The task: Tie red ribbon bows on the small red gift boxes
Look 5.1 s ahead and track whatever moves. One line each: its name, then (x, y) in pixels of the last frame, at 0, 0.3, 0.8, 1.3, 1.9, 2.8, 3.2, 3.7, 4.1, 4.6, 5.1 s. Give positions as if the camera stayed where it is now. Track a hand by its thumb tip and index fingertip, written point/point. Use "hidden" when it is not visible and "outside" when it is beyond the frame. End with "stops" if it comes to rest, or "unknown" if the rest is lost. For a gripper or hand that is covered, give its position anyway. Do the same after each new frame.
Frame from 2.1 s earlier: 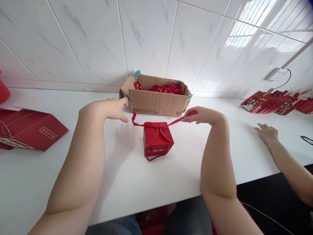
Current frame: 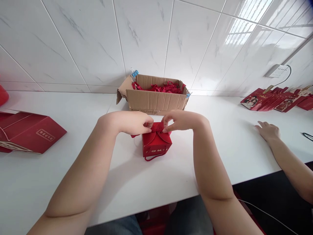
red satin ribbon: (157, 129) (157, 131) (157, 131) (156, 131) (157, 132) (157, 131) (158, 131) (158, 131) (160, 132) (163, 132) (164, 132)
right hand: (164, 132)/(165, 131) (167, 134)/(168, 131) (165, 132)/(161, 126) (161, 141)/(157, 126) (165, 132)/(167, 128) (167, 132)/(171, 133) (167, 133)/(170, 133) (169, 132)/(173, 132) (161, 128)/(175, 132) (172, 141)/(181, 132) (172, 132)/(177, 137)

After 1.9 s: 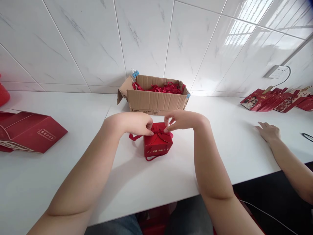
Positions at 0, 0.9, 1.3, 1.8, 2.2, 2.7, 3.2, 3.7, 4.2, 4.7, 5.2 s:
red satin ribbon: (158, 132) (158, 131) (158, 132) (159, 131) (161, 132) (163, 132) (164, 132) (166, 130) (165, 126) (167, 125) (165, 131)
left hand: (152, 137)/(145, 135) (148, 135)/(142, 131) (146, 135)/(142, 130) (150, 134)/(142, 131) (150, 135)/(142, 132) (150, 135)/(142, 133) (150, 137)/(142, 134) (150, 137)/(143, 134) (151, 137)/(142, 135) (151, 138)/(142, 135) (169, 116)/(168, 116)
right hand: (165, 132)/(167, 128) (167, 132)/(171, 133) (168, 133)/(170, 133) (169, 132)/(174, 132) (162, 128)/(175, 133) (173, 141)/(181, 132) (172, 132)/(177, 138) (169, 119)/(168, 124) (171, 118)/(164, 117) (171, 121)/(167, 122) (164, 126)/(160, 124)

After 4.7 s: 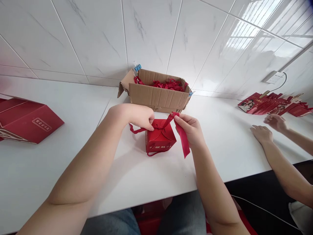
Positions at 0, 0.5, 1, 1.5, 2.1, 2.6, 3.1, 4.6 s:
red satin ribbon: (170, 120) (168, 126) (167, 126) (167, 126) (166, 125) (168, 125) (168, 128) (168, 131)
left hand: (153, 132)/(144, 130) (174, 112)/(171, 112) (173, 112)/(169, 116) (174, 112)/(170, 116) (171, 108)/(168, 113) (160, 129)/(155, 128) (156, 131)/(152, 130) (159, 129)/(156, 129)
right hand: (175, 116)/(171, 117) (168, 122)/(163, 119) (166, 122)/(170, 121) (165, 121)/(165, 121) (166, 120)/(167, 122) (167, 120)/(172, 125) (166, 124)/(170, 127) (170, 127)/(169, 127)

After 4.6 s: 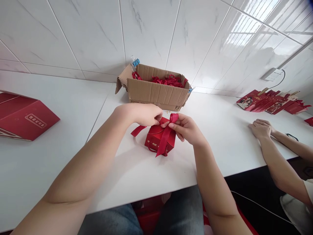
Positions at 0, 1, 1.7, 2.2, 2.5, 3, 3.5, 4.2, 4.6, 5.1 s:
small red gift box: (160, 136) (164, 138) (162, 138) (162, 137) (161, 136) (163, 137) (162, 136) (160, 130) stops
red satin ribbon: (168, 127) (171, 129) (169, 125) (168, 121) (166, 120) (168, 123) (169, 121) (168, 117) stops
left hand: (158, 125)/(155, 126) (165, 120)/(163, 123) (177, 115)/(167, 119) (170, 113)/(167, 117) (173, 107)/(170, 102) (165, 122)/(164, 119) (167, 125)/(161, 123) (166, 116)/(166, 110) stops
right hand: (170, 123)/(168, 124) (167, 126)/(164, 127) (169, 125)/(163, 132) (166, 122)/(163, 127) (165, 121)/(164, 126) (164, 121)/(165, 125) (167, 119)/(173, 119) (167, 121)/(168, 114) stops

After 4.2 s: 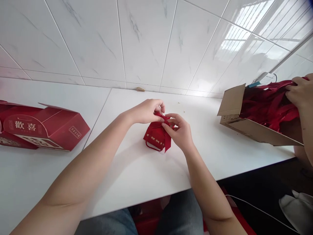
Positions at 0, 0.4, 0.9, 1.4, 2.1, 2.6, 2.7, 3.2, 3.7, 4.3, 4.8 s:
left hand: (163, 120)/(163, 114) (163, 120)/(163, 115) (164, 119)/(163, 116) (164, 118)/(165, 115) (164, 119)/(166, 116) (165, 121)/(166, 117) (165, 121)/(168, 118) (166, 120)/(166, 114) (165, 121)/(166, 114) (163, 117)/(168, 114) (164, 116)/(166, 112)
right hand: (163, 125)/(165, 118) (165, 124)/(166, 118) (166, 124)/(166, 118) (166, 124)/(171, 113) (168, 125)/(173, 112) (169, 125)/(178, 109) (172, 124)/(177, 110) (169, 124)/(169, 112) (169, 124)/(168, 118) (168, 121)/(169, 117) (169, 120)/(170, 118)

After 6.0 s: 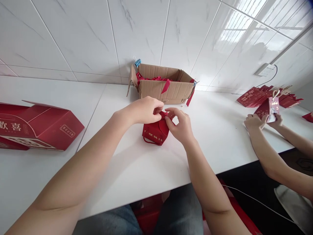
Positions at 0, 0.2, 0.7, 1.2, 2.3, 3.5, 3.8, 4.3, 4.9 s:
red satin ribbon: (163, 116) (163, 115) (160, 120) (159, 121) (157, 120) (153, 119) stops
left hand: (158, 117)/(155, 117) (157, 117)/(154, 116) (156, 116)/(156, 118) (158, 115)/(160, 116) (154, 116)/(156, 114) (153, 113)/(154, 115) (153, 113)/(153, 115) (150, 113)/(151, 114) (151, 116)/(150, 115)
right hand: (168, 119)/(164, 113) (171, 117)/(165, 112) (174, 111)/(170, 110) (163, 120)/(163, 118) (165, 119)/(160, 118) (169, 120)/(153, 116) (170, 122)/(153, 121) (169, 122)/(153, 124) (169, 118)/(159, 111)

